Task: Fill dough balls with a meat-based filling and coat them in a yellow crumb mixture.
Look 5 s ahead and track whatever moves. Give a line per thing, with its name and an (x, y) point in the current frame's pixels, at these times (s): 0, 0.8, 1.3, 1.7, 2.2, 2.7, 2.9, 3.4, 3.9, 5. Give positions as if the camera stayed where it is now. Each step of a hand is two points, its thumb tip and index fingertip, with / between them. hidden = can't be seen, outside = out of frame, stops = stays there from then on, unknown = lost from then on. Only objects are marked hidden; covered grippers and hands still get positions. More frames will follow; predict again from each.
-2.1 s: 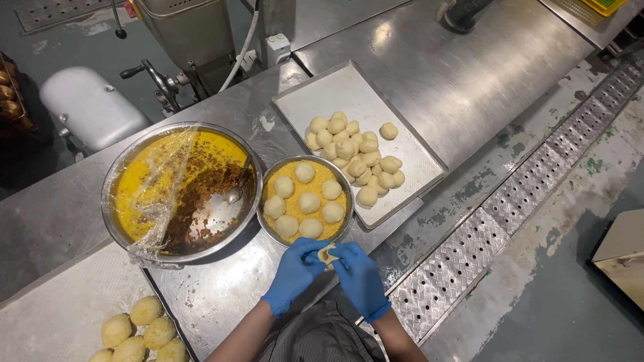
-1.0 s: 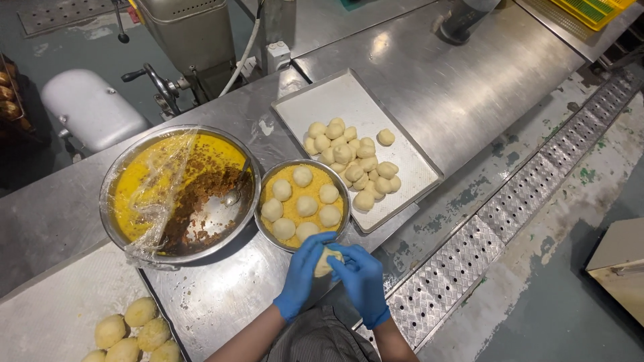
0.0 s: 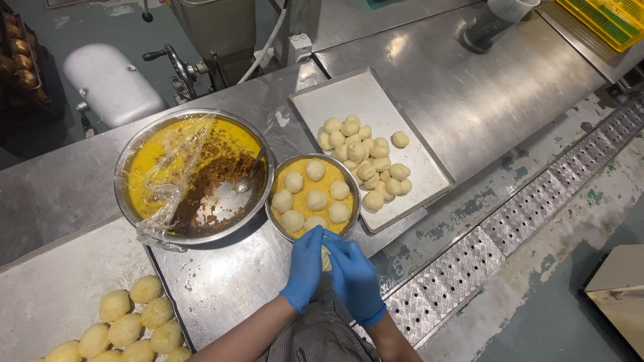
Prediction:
small steel bowl of yellow crumbs: (313, 198) (313, 198) (313, 198) (313, 198) (317, 199) (294, 253) (276, 276) (268, 275) stops
filled dough ball: (325, 257) (322, 235) (323, 224) (314, 246) (355, 266) (354, 252) (333, 254) (301, 245) (265, 248) (268, 260)
filled dough ball: (315, 170) (315, 170) (315, 170) (315, 170) (315, 170) (315, 170) (315, 170) (262, 244) (234, 245) (240, 245)
left hand: (319, 230)/(334, 240) (307, 221)/(320, 216) (315, 216)/(330, 209) (306, 232)/(318, 222) (292, 228)/(295, 228) (261, 283)/(263, 292) (248, 316)/(254, 319) (270, 254)/(269, 234) (244, 259)/(237, 236) (244, 255)/(239, 235)
right hand: (332, 257)/(325, 238) (327, 259)/(333, 229) (328, 269)/(329, 239) (321, 265)/(320, 251) (366, 259)/(352, 254) (362, 249)/(354, 238) (336, 252)/(334, 238) (301, 251)/(303, 233) (258, 264)/(254, 243) (262, 272)/(260, 251)

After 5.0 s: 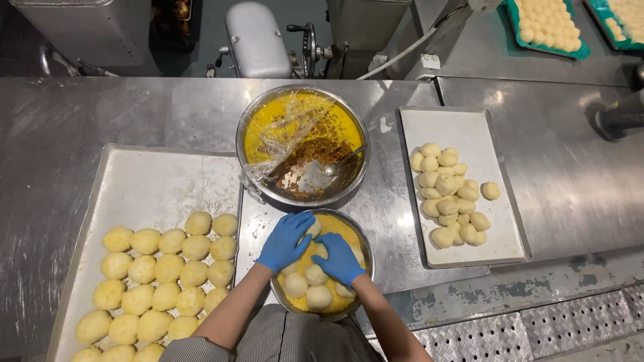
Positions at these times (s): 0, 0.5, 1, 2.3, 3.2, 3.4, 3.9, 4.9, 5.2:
filled dough ball: (312, 227) (309, 227) (310, 229) (289, 220) (194, 217) (173, 217) stops
filled dough ball: (398, 199) (398, 199) (398, 199) (398, 199) (398, 199) (398, 199) (301, 231) stops
filled dough ball: (437, 226) (437, 226) (437, 226) (437, 226) (437, 226) (437, 226) (336, 229) hidden hidden
left hand: (310, 237)/(312, 218) (307, 238)/(311, 218) (306, 239)/(312, 220) (299, 228)/(293, 203) (199, 215)/(198, 192) (277, 227)/(278, 209) (313, 241)/(316, 224) (309, 241)/(309, 226) (307, 239)/(307, 225)
right hand: (314, 258)/(318, 238) (316, 244)/(327, 232) (316, 252)/(326, 230) (335, 237)/(336, 218) (308, 243)/(318, 223) (309, 229)/(317, 217) (332, 241)/(342, 217) (332, 242)/(332, 229) (331, 245)/(331, 226)

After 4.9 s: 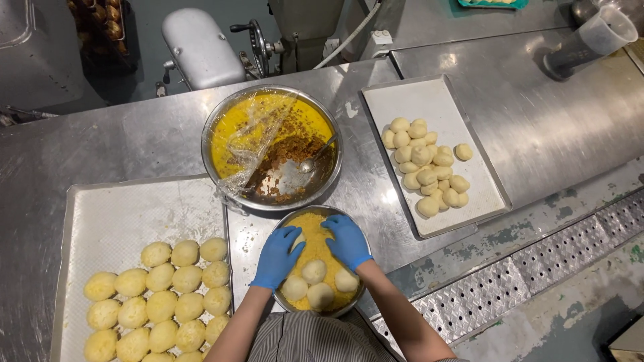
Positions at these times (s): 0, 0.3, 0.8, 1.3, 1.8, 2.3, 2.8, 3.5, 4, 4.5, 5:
filled dough ball: (294, 241) (293, 241) (290, 242) (300, 240) (302, 240) (127, 243) (134, 251) stops
filled dough ball: hidden hidden (324, 237) (326, 232) (308, 233) (290, 234) (290, 234) (307, 235) (303, 231) (305, 238) (96, 247)
left hand: (302, 244)/(299, 229) (300, 243)/(297, 228) (297, 240)/(296, 226) (307, 243)/(307, 226) (307, 247)/(305, 225) (133, 249)/(127, 232) (176, 230)/(171, 212) (304, 248)/(309, 223) (313, 247)/(313, 226) (309, 247)/(309, 227) (106, 246)/(88, 235)
right hand: (325, 240)/(322, 226) (325, 242)/(320, 223) (318, 246)/(314, 225) (322, 241)/(320, 221) (326, 237)/(309, 217) (312, 241)/(306, 221) (291, 248)/(291, 220) (324, 247)/(320, 227) (330, 245)/(335, 223) (325, 243)/(324, 224) (319, 243)/(323, 221)

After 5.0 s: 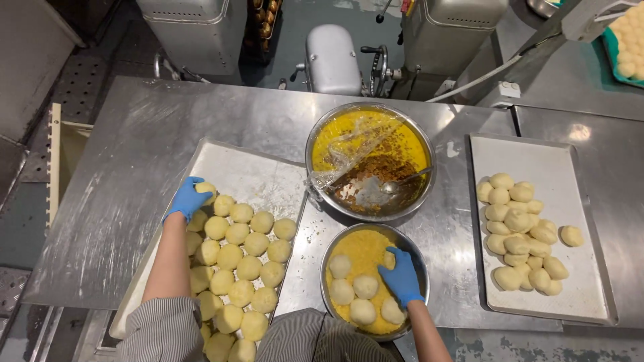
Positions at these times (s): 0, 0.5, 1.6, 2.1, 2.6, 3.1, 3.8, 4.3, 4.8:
filled dough ball: (389, 260) (387, 261) (338, 226) (302, 209) stops
filled dough ball: (365, 287) (365, 287) (373, 286) (390, 258) (395, 257) (395, 260) (284, 197) (283, 203) (283, 203)
filled dough ball: (393, 311) (393, 311) (393, 311) (393, 311) (393, 311) (393, 311) (402, 274) (392, 259) hidden
left hand: (212, 194)/(203, 180) (241, 189)/(241, 174) (341, 236)/(342, 217) (303, 222)/(307, 203) (321, 218)/(331, 202) (377, 261)/(392, 245) (284, 199)/(287, 186) (352, 255)/(358, 234) (379, 263)/(390, 252)
right hand: (379, 266)/(390, 248) (378, 265)/(391, 249) (370, 301)/(375, 271) (381, 261)/(395, 242) (385, 265)/(397, 245) (382, 267)/(391, 252) (393, 278)/(409, 258) (376, 292)/(405, 275) (388, 274)/(399, 253)

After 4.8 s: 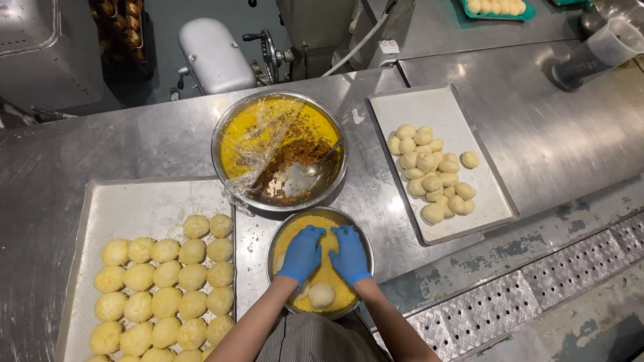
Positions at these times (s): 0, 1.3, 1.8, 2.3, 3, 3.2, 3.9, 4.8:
filled dough ball: hidden (189, 222) (174, 225) stops
filled dough ball: (287, 261) (287, 261) (287, 261) (295, 249) (291, 245) (293, 243) (236, 225) (149, 224)
filled dough ball: (296, 284) (296, 284) (296, 284) (296, 284) (308, 256) (315, 251) (290, 270) (285, 260)
left hand: (317, 245)/(324, 231) (196, 225)/(184, 212) (216, 220)/(206, 205) (293, 244)/(300, 237) (292, 243)/(298, 231) (298, 247)/(303, 232) (250, 234)/(238, 211) (289, 279)/(295, 259)
right hand: (330, 251)/(333, 228) (326, 271)/(310, 226) (317, 267)/(313, 242) (330, 277)/(334, 235) (305, 265)/(312, 245) (315, 261)/(318, 239) (332, 272)/(328, 236) (314, 272)/(321, 244)

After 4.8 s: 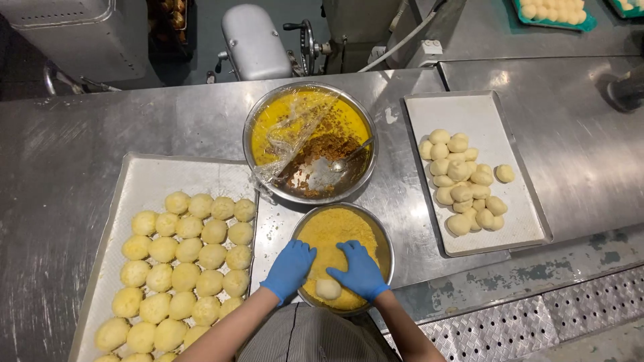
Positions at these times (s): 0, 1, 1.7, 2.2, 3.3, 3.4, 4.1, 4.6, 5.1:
small steel bowl of yellow crumbs: (340, 258) (340, 258) (340, 258) (340, 258) (340, 258) (340, 258) (340, 258) (366, 255) (406, 223)
filled dough ball: (302, 255) (313, 244) (313, 251) (316, 258) (151, 192) (151, 192) (151, 192) (151, 192) hidden
filled dough ball: (328, 289) (347, 255) (349, 252) (345, 253) (354, 245) (352, 243) (243, 184) stops
left hand: (303, 274)/(312, 255) (322, 262)/(323, 240) (324, 268)/(319, 265) (316, 266)/(320, 248) (313, 249)/(317, 225) (346, 272)/(351, 230) (252, 195)/(241, 173) (232, 173)/(221, 163) (408, 263)/(439, 274)
right hand: (330, 271)/(339, 245) (338, 263)/(349, 240) (344, 271)/(352, 259) (340, 263)/(349, 239) (347, 249)/(355, 236) (345, 250)/(352, 235) (385, 256)/(403, 237) (407, 278)/(403, 274) (417, 285)/(437, 266)

